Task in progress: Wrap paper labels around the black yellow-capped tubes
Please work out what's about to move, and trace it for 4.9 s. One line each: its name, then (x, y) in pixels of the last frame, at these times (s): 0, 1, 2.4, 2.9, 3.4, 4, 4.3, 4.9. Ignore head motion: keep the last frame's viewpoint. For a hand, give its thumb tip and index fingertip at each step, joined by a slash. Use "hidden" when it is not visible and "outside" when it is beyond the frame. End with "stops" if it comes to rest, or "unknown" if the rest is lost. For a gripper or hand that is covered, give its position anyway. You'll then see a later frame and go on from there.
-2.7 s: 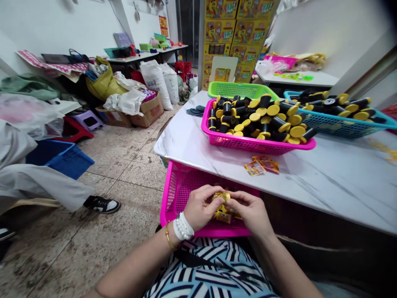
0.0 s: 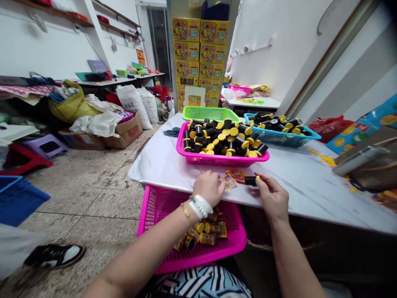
black yellow-capped tube: (251, 180) hidden hidden hidden hidden hidden hidden (214, 218)
yellow printed label sleeve: (228, 183) (219, 218) (202, 221) (198, 222) (196, 224) (194, 225) (195, 233) (199, 218)
left hand: (225, 186)/(221, 185) (218, 213)/(214, 210) (193, 219)/(196, 227) (196, 226)/(196, 225) (191, 225)/(185, 223) (191, 226)/(191, 230) (195, 227)/(191, 232) (198, 217)/(193, 219)
right hand: (259, 179)/(257, 173) (227, 211)/(224, 211) (208, 218)/(211, 234) (202, 226)/(203, 238) (200, 227)/(201, 241) (196, 230)/(199, 242) (206, 228)/(203, 231) (210, 221)/(214, 213)

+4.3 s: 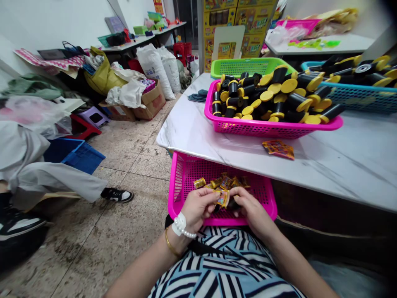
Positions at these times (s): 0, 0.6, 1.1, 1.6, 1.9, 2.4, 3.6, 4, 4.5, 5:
black yellow-capped tube: hidden (244, 188) (239, 188) (237, 195) (237, 192) (239, 190) (243, 198) (238, 197) (245, 190) (242, 194)
yellow printed label sleeve: (222, 198) (228, 186) (226, 189) (227, 192) (225, 191) (226, 189) (228, 196) (226, 194) (228, 189) (228, 192)
left hand: (223, 193)/(217, 196) (227, 184)/(220, 186) (228, 187)/(221, 189) (226, 187)/(223, 190) (225, 186)/(223, 191) (224, 183)/(222, 186) (225, 187)/(223, 189) stops
right hand: (233, 195)/(229, 197) (241, 190)/(244, 183) (238, 189)/(240, 183) (235, 196)/(232, 188) (240, 197)/(236, 186) (243, 190)/(239, 183) (243, 202)/(244, 197) (240, 201)/(240, 194) (249, 194)/(250, 184) (245, 197)/(243, 189)

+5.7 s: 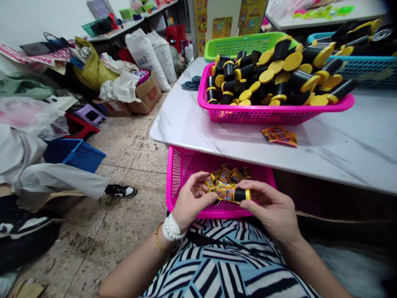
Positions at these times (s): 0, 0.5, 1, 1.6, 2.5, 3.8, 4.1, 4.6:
black yellow-capped tube: (239, 195) (229, 199) (227, 196) (233, 199) (228, 200) hidden hidden hidden
yellow printed label sleeve: hidden hidden hidden hidden hidden (270, 131) (242, 155) (244, 170)
left hand: (219, 196)/(213, 178) (233, 204)/(231, 193) (233, 202)/(231, 193) (239, 206)/(240, 193) (221, 182)/(221, 194) (242, 173)/(237, 176) (252, 152)/(243, 158) (235, 164)/(232, 172)
right hand: (239, 201)/(240, 188) (236, 204)/(231, 191) (235, 204)/(232, 194) (238, 207)/(240, 196) (232, 206)/(230, 192) (278, 133)/(274, 137) (255, 163)/(252, 160) (250, 161)/(250, 175)

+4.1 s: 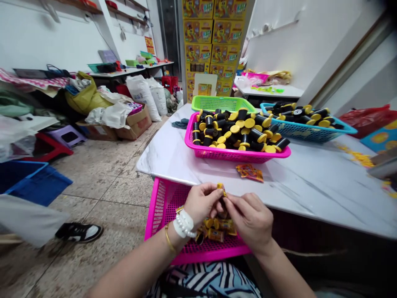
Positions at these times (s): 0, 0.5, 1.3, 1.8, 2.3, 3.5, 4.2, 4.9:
yellow printed label sleeve: (221, 190) (224, 205) (219, 206) (217, 212) (211, 197) (216, 202) (210, 212) (208, 216)
black yellow-capped tube: hidden hidden hidden hidden (233, 188) (224, 205) (214, 213) (211, 218)
left hand: (228, 189)/(223, 194) (216, 199)/(214, 207) (219, 209)/(217, 214) (215, 205)/(217, 213) (211, 194)/(210, 195) (208, 199)/(210, 201) (215, 213)/(215, 209) (215, 215)/(210, 221)
right hand: (232, 199)/(230, 195) (229, 197)/(230, 210) (224, 208)/(223, 219) (248, 163)/(252, 161) (237, 192)/(236, 181) (225, 213)/(226, 202) (222, 221)/(219, 205) (216, 224)/(218, 216)

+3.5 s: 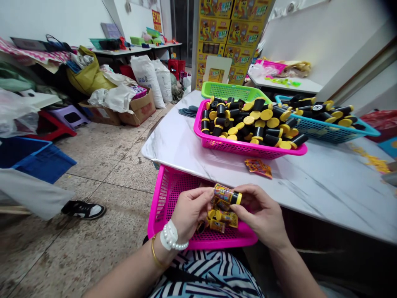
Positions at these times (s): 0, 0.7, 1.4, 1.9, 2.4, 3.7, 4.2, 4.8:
yellow printed label sleeve: (223, 194) (216, 203) (213, 207) (217, 209) (209, 206) hidden hidden hidden
black yellow-capped tube: (232, 197) (220, 204) (217, 209) (220, 213) (213, 212) hidden hidden hidden
stack of orange printed labels: (258, 168) (258, 168) (258, 168) (258, 168) (258, 168) (253, 164) stops
left hand: (216, 190)/(216, 192) (222, 205)/(221, 200) (222, 207)/(215, 212) (222, 206)/(220, 219) (215, 200)/(211, 217) (235, 191)/(227, 196) (227, 195)/(227, 193) (237, 185)/(236, 169)
right hand: (232, 205)/(235, 194) (228, 212)/(227, 197) (222, 215)/(223, 208) (226, 215)/(225, 210) (217, 212)/(217, 213) (250, 169)/(251, 167) (261, 172)/(262, 167) (256, 175)/(254, 168)

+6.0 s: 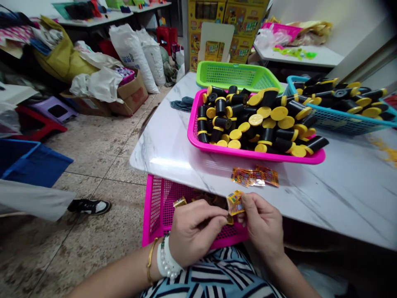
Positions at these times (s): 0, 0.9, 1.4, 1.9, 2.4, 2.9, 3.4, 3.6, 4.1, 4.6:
yellow printed label sleeve: (235, 203) (217, 194) (216, 179) (219, 177) (217, 179) (219, 182) (219, 185) (224, 185) (214, 189) (213, 189)
black yellow-capped tube: hidden hidden hidden (235, 179) (236, 180) (234, 185) (235, 192) (237, 190) (231, 192) (225, 193)
left hand: (222, 217)/(229, 215) (215, 189)/(214, 194) (217, 178)/(215, 180) (219, 175)/(217, 177) (218, 176)/(217, 180) (217, 179)/(221, 186) (222, 182)/(222, 193) (218, 181)/(218, 183) (228, 195)/(222, 191) (230, 199)/(226, 189)
right hand: (244, 197)/(240, 214) (248, 162)/(234, 153) (243, 143)/(235, 144) (236, 185)/(242, 176) (234, 187)/(233, 175) (231, 188)/(232, 179) (230, 196)/(233, 186) (231, 194)/(235, 184) (235, 199)/(236, 179) (231, 202)/(230, 191)

